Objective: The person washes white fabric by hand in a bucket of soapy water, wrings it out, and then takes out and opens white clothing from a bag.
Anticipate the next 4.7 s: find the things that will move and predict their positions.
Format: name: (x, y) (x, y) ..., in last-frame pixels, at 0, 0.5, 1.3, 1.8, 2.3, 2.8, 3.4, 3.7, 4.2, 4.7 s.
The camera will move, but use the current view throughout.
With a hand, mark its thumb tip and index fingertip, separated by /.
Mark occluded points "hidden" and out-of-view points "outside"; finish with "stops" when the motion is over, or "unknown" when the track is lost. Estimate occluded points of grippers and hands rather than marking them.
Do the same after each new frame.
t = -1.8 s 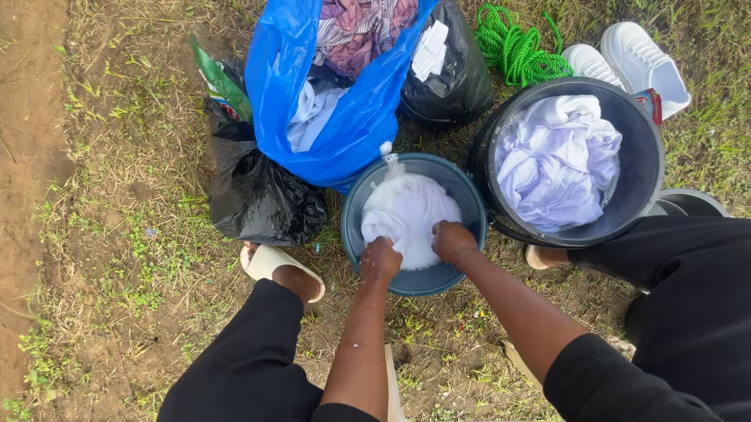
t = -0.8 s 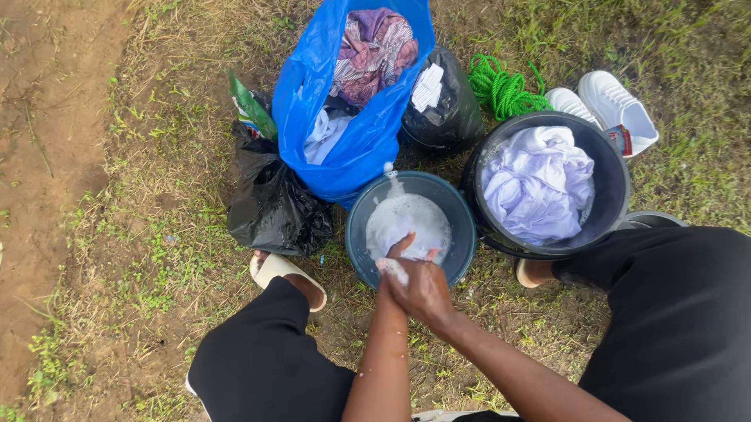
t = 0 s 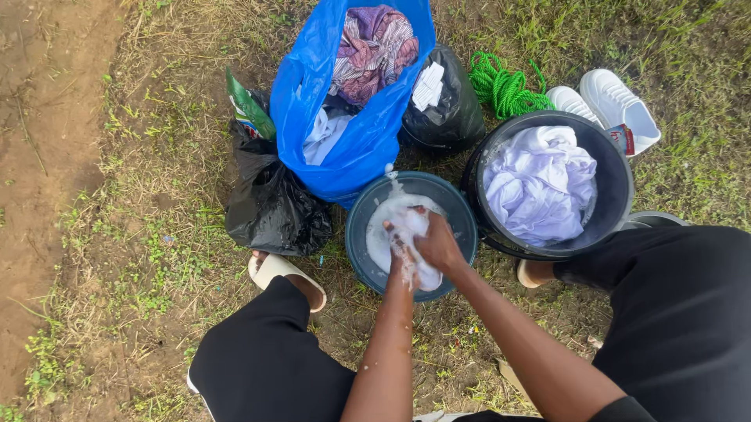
white wet garment: (411, 244) (419, 247) (407, 254) (418, 241) (431, 228) (418, 233) (413, 251) (426, 230) (417, 266) (419, 256)
left hand: (399, 222)/(408, 224) (382, 212)/(384, 220) (397, 228)/(407, 241) (422, 231)/(424, 217) (388, 198)/(396, 217) (403, 210)/(407, 210) (398, 205)/(414, 223) (387, 196)/(376, 219) (368, 216)/(388, 235) (382, 223)/(371, 243)
right hand: (411, 235)/(410, 217) (425, 226)/(433, 203) (402, 242)/(410, 245) (430, 241)/(423, 232) (457, 204)/(453, 195) (406, 228)/(410, 216) (413, 209)/(419, 210) (459, 249)/(455, 236) (429, 275)/(451, 240) (462, 235)/(445, 217)

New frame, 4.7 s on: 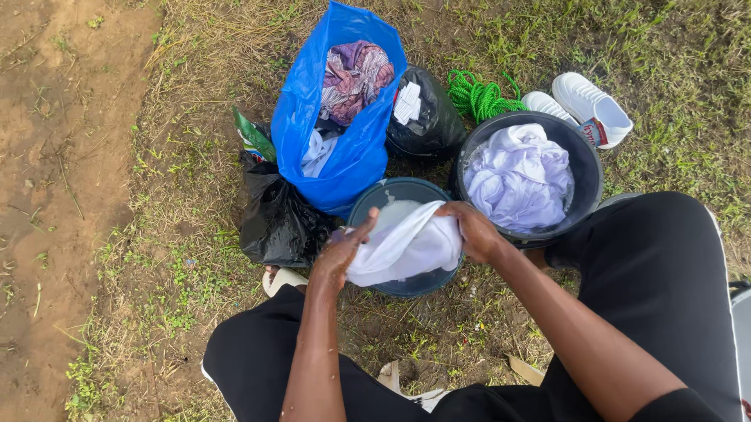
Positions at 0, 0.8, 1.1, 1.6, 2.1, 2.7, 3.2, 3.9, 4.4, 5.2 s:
white wet garment: (408, 246) (426, 240) (416, 276) (415, 238) (423, 221) (407, 248) (444, 208) (403, 235) (420, 232) (416, 246)
left hand: (372, 219)/(366, 240) (401, 216)/(412, 229) (402, 216)/(410, 225) (412, 220)/(403, 207) (381, 212)/(397, 205) (385, 236)/(358, 234) (387, 240)/(388, 248) (385, 216)/(399, 201) (373, 233)/(352, 224) (431, 217)/(422, 243)
right hand: (444, 225)/(429, 211) (389, 232)/(400, 232) (395, 231)/(402, 239) (413, 222)/(416, 230) (461, 199)/(475, 194) (446, 221)/(436, 221) (483, 174)/(460, 171) (432, 231)/(436, 215) (447, 194)/(438, 195) (443, 256)/(421, 225)

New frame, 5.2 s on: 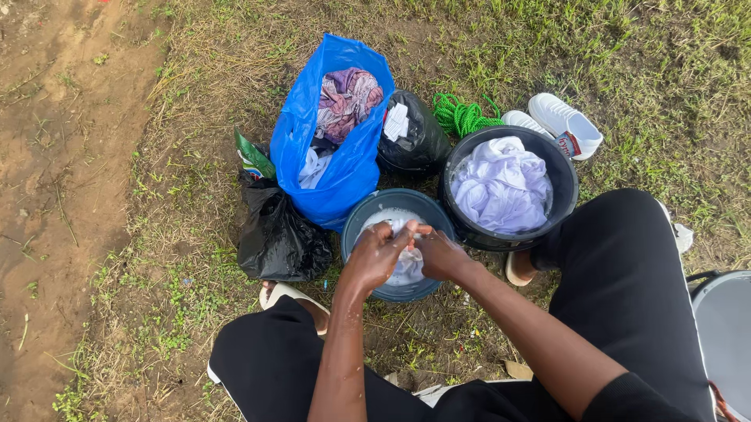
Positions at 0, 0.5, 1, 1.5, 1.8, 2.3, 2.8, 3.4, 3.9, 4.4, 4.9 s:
white wet garment: (402, 254) (408, 240) (397, 235) (404, 258) (402, 259) (416, 246) (410, 246) (424, 205) (397, 242) (398, 233) (410, 238)
left hand: (414, 223)/(407, 249) (369, 253)/(355, 253) (343, 220)/(349, 225) (400, 232)/(405, 236) (401, 234)/(405, 239) (404, 236)/(396, 244) (389, 223)/(383, 214) (390, 277)/(372, 264) (353, 219)/(355, 208) (369, 216)/(338, 175) (391, 212)/(382, 208)
right hand: (430, 266)/(408, 238) (432, 217)/(427, 225) (428, 211)/(420, 214) (385, 230)/(398, 243) (379, 229)/(392, 243) (413, 205)/(420, 224) (391, 223)/(402, 233) (468, 99)/(460, 113) (435, 266)/(425, 221) (435, 188)/(437, 210) (414, 214)/(409, 221)

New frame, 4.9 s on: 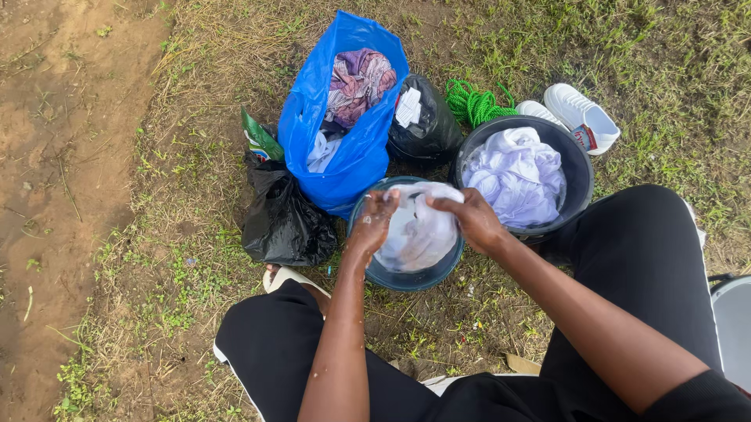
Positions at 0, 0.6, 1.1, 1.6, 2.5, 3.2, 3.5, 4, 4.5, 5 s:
white wet garment: (422, 226) (440, 214) (423, 216) (409, 253) (399, 226) (412, 233) (402, 251) (404, 235) (412, 216) (409, 246)
left hand: (404, 200)/(394, 195) (415, 224)/(407, 216) (387, 194)/(390, 217) (428, 224)/(423, 242) (411, 234)/(392, 241) (385, 212)/(393, 211) (385, 215)/(396, 215) (395, 203)/(401, 216) (365, 196)/(390, 191) (392, 216)/(402, 215)
right hand: (429, 202)/(422, 208) (471, 165)/(461, 162) (445, 171)/(431, 174) (405, 208)/(419, 228) (403, 199)/(407, 165) (424, 199)/(416, 200) (385, 271)/(384, 244) (412, 223)/(421, 216) (447, 196)/(431, 195) (412, 226)/(409, 233)

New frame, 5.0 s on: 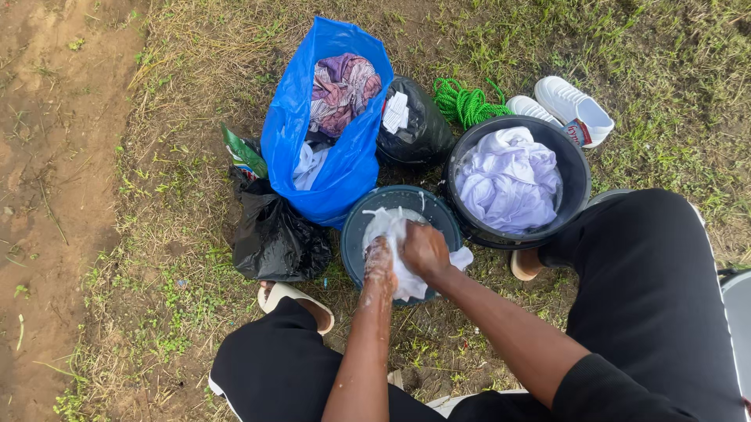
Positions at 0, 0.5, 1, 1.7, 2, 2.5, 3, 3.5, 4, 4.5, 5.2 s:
white wet garment: (402, 258) (418, 259) (404, 244) (409, 266) (418, 266) (425, 232) (423, 230) (411, 230) (403, 256) (394, 257) (407, 220)
left hand: (383, 227)/(394, 224) (413, 245)/(408, 240) (383, 246)/(391, 240) (412, 249)/(412, 240) (417, 248)/(415, 242) (415, 258)/(409, 247) (356, 227)/(362, 228) (361, 217)/(371, 219) (382, 224)/(399, 225) (385, 224)/(398, 226) (396, 236)/(391, 232)
right hand: (404, 237)/(401, 244) (413, 184)/(407, 193) (429, 217)/(418, 224) (376, 290)/(379, 279) (416, 231)/(431, 253) (398, 174)/(407, 207) (460, 150)/(458, 173) (451, 209)/(416, 205) (387, 224)/(397, 228) (376, 239)/(385, 227) (384, 149)/(388, 172)

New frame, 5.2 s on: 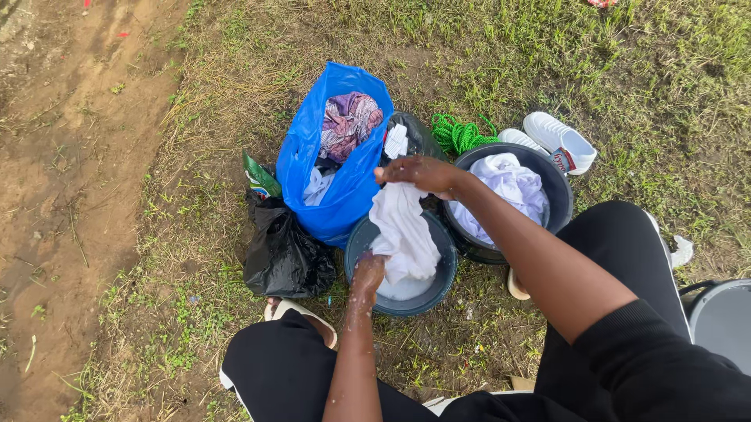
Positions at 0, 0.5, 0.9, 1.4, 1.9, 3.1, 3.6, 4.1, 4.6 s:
white wet garment: (402, 232) (391, 257) (405, 262) (418, 251) (404, 251) (410, 248) (410, 246) (399, 246) (420, 271)
left hand: (393, 249)/(389, 247) (346, 233)/(367, 230) (362, 239)/(374, 248) (379, 233)/(395, 237) (375, 232)/(382, 231) (385, 236)/(393, 241) (368, 231)/(379, 243) (373, 231)/(396, 229) (398, 246)/(407, 248)
right hand: (380, 166)/(384, 188) (411, 263)/(417, 254) (418, 221)/(411, 223) (377, 243)/(386, 251) (433, 237)/(432, 225) (387, 257)/(401, 244) (398, 214)/(409, 222) (418, 273)/(426, 249) (417, 233)/(416, 235)

